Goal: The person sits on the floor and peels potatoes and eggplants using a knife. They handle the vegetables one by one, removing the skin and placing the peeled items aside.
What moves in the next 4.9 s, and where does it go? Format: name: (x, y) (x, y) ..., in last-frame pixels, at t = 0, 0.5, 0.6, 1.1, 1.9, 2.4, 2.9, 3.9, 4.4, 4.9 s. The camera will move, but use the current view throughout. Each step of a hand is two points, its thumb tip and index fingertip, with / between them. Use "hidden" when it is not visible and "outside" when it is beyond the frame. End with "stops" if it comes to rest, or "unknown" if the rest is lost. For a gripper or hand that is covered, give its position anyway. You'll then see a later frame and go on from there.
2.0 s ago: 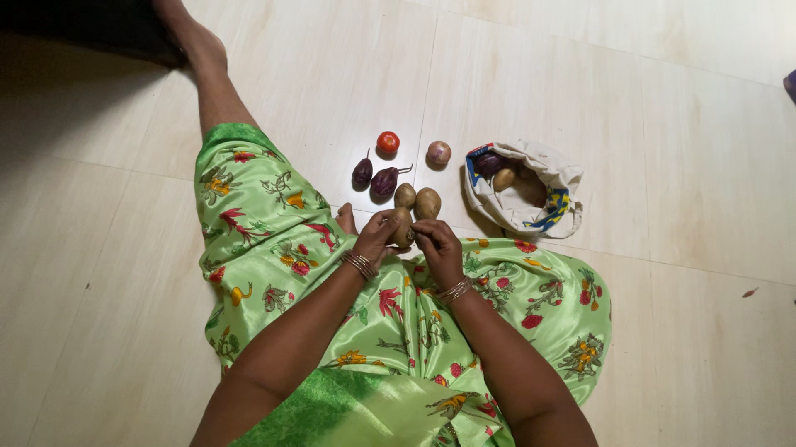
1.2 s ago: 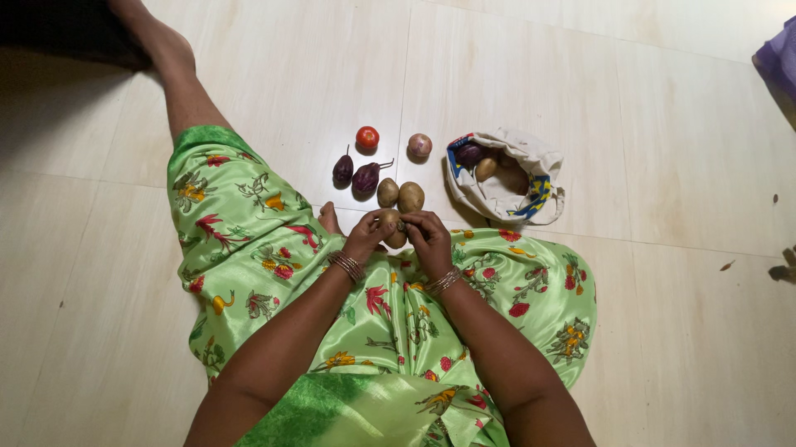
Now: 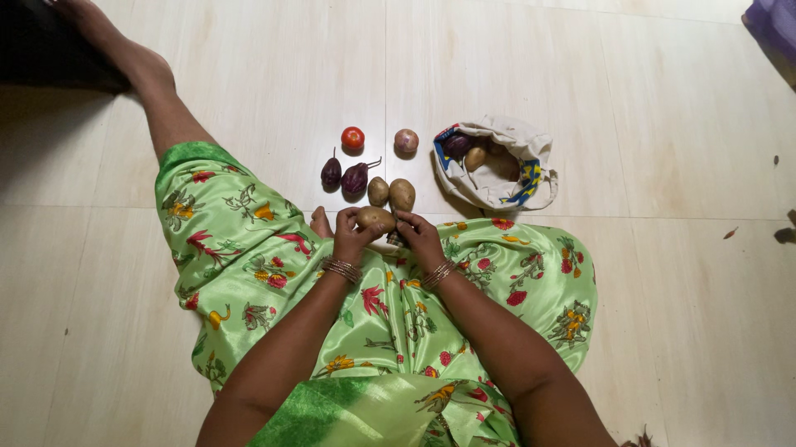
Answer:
large brown potato: (376, 220) (382, 210) (387, 211) (377, 206) (397, 207) (392, 206) (393, 199) stops
large purple eggplant: (456, 147) (456, 147) (456, 147) (456, 147) (456, 147) (456, 147) (456, 147) (465, 134) (493, 131) (419, 180)
small checkered cloth: (396, 236) (396, 220) (406, 217) (388, 230) (475, 179) (515, 157) hidden hidden hidden (422, 188)
left hand: (380, 225)/(360, 209) (372, 211)/(374, 207) (379, 213)/(381, 210) (368, 207)/(376, 202) (396, 219)/(399, 196) (396, 220)/(390, 186) (401, 225)/(390, 207) (400, 229)/(390, 217) (397, 223)/(389, 211) (372, 193)/(398, 203)
right hand: (400, 224)/(396, 214) (403, 218)/(398, 209) (412, 211)/(407, 205) (393, 228)/(389, 220) (483, 177)/(484, 169) (519, 156)/(525, 140) (486, 137)/(482, 120) (469, 144)/(465, 126) (482, 131)/(495, 117) (409, 198)/(416, 173)

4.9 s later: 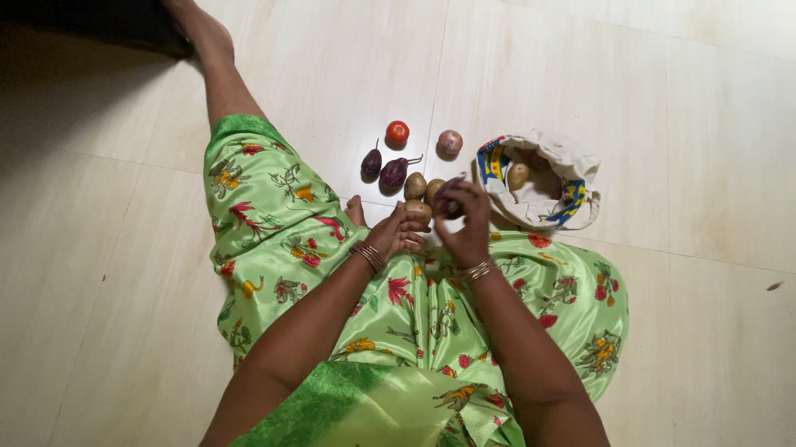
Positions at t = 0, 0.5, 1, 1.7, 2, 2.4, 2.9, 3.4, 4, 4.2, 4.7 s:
large purple eggplant: (450, 199) (414, 219) (397, 210) (399, 213) (418, 232) (393, 214) (407, 221) (411, 228) (413, 228) (397, 214) (408, 224)
small checkered cloth: (453, 209) (460, 213) (411, 224) (412, 224) hidden hidden hidden hidden hidden hidden hidden
left hand: (399, 204)/(424, 217) (405, 205)/(417, 198) (386, 198)/(397, 189) (397, 204)/(401, 198) (419, 226)/(419, 211) (395, 206)/(396, 199) (409, 217)/(405, 204) (417, 224)/(412, 209) (416, 228)/(413, 211) (400, 212)/(391, 205) (411, 219)/(408, 203)
right hand: (437, 216)/(449, 193) (464, 217)/(464, 199) (421, 236)/(410, 226) (424, 232)/(415, 222) (435, 226)/(426, 214) (426, 234)/(412, 220) (430, 228)/(421, 211) stops

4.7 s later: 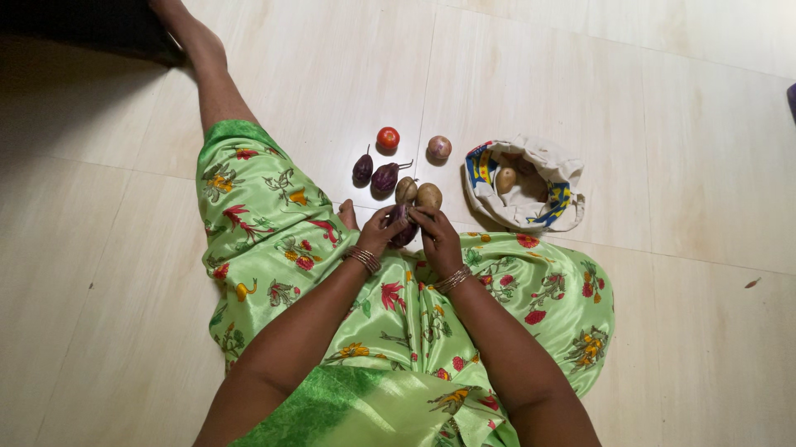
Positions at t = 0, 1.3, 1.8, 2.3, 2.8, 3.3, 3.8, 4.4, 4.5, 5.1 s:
large purple eggplant: (402, 225) (392, 212) (394, 212) (392, 213) (389, 214) (388, 213) (389, 212) (388, 211) (393, 213) (401, 220)
left hand: (406, 218)/(402, 204) (391, 205)/(390, 193) (393, 208)/(392, 198) (394, 207)/(394, 199) (391, 207)/(386, 202) (390, 205)/(386, 200) (394, 210)/(391, 198) (393, 211)/(388, 197) (397, 214)/(393, 199) (402, 219)/(398, 208)

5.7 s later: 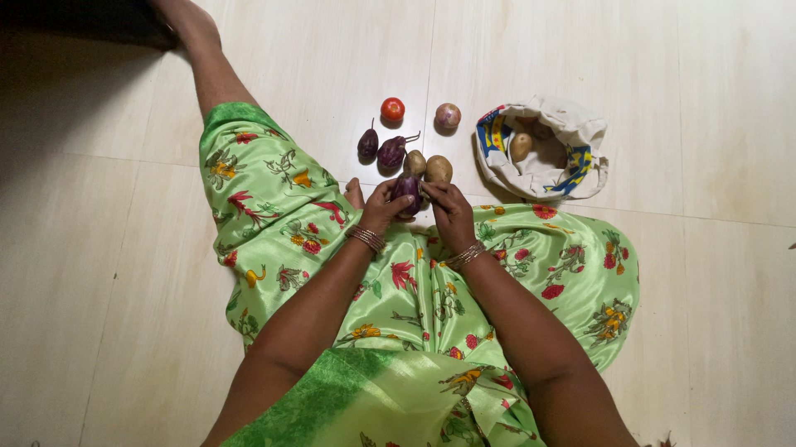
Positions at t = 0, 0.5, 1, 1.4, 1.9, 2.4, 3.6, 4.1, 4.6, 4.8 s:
large purple eggplant: (405, 196) (409, 195) (408, 196) (411, 199) (406, 194) (394, 184) (411, 205) (405, 203) (396, 197) (409, 206)
small checkered cloth: (424, 195) (427, 194) (427, 194) (426, 193) (415, 199) (405, 206) hidden hidden hidden hidden
left hand: (409, 197)/(403, 182) (407, 195)/(405, 184) (408, 193)/(405, 186) (412, 198)/(409, 190) (405, 188)/(401, 181) (387, 180)/(390, 176) (406, 198)/(410, 193) (400, 194)/(403, 192) (390, 185)/(396, 187) (402, 197)/(408, 197)
right hand: (434, 201)/(424, 182) (433, 200)/(425, 184) (435, 202)/(425, 183) (438, 202)/(426, 181) (436, 208)/(419, 190) (427, 215)/(409, 202) (434, 208)/(420, 187) (430, 211)/(416, 192) stops

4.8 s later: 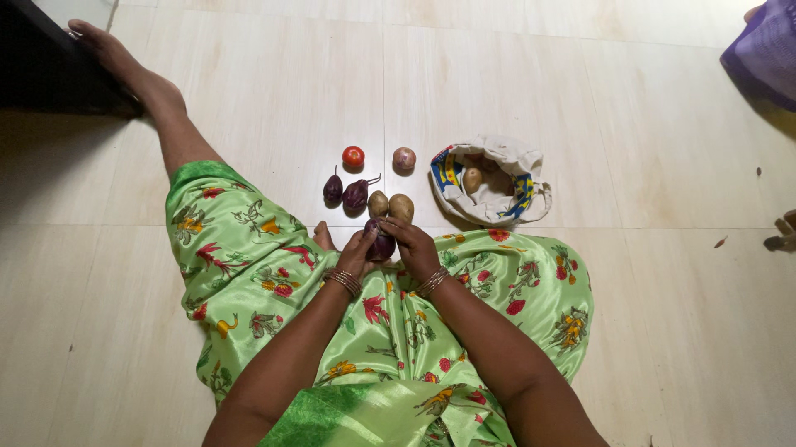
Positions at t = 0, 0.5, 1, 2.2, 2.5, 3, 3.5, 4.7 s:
large purple eggplant: (379, 240) (371, 234) (375, 235) (381, 238) (366, 231) (374, 235) (368, 230) (381, 238)
left hand: (372, 231)/(378, 231) (362, 224)/(370, 224) (367, 226)/(371, 225) (372, 228)/(379, 229) (357, 221)/(361, 220) (368, 225)/(369, 222) (361, 222)/(365, 220) (374, 229)/(377, 226)

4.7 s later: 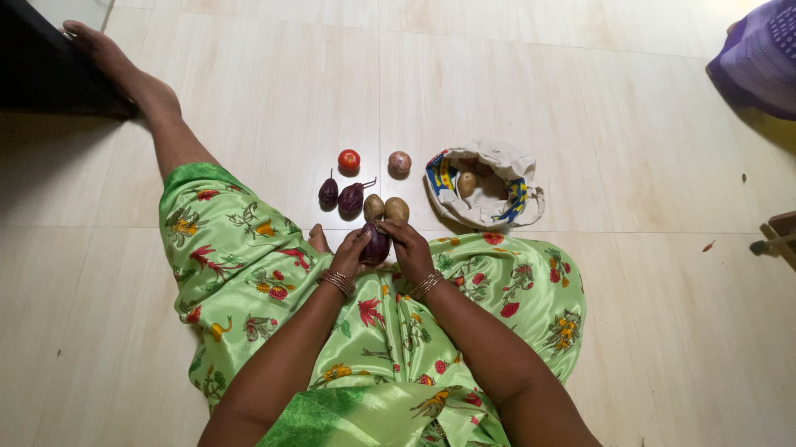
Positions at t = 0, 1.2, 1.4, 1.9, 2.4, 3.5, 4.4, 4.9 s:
large purple eggplant: (374, 243) (361, 238) (369, 245) (356, 241) (361, 245) (361, 241) (375, 245) (380, 249)
left hand: (367, 234)/(370, 231) (353, 228)/(358, 227) (363, 235)/(366, 232) (347, 228)/(352, 228) (353, 235)/(357, 232) (356, 231)/(357, 228) (369, 236)/(367, 233) (375, 240)/(379, 238)
right hand: (397, 242)/(381, 222) (390, 253)/(368, 235) (391, 247)/(374, 230) (388, 257)/(365, 238) (389, 260)/(366, 241) (386, 258)/(368, 240) (389, 250)/(382, 228) (395, 245)/(388, 225)

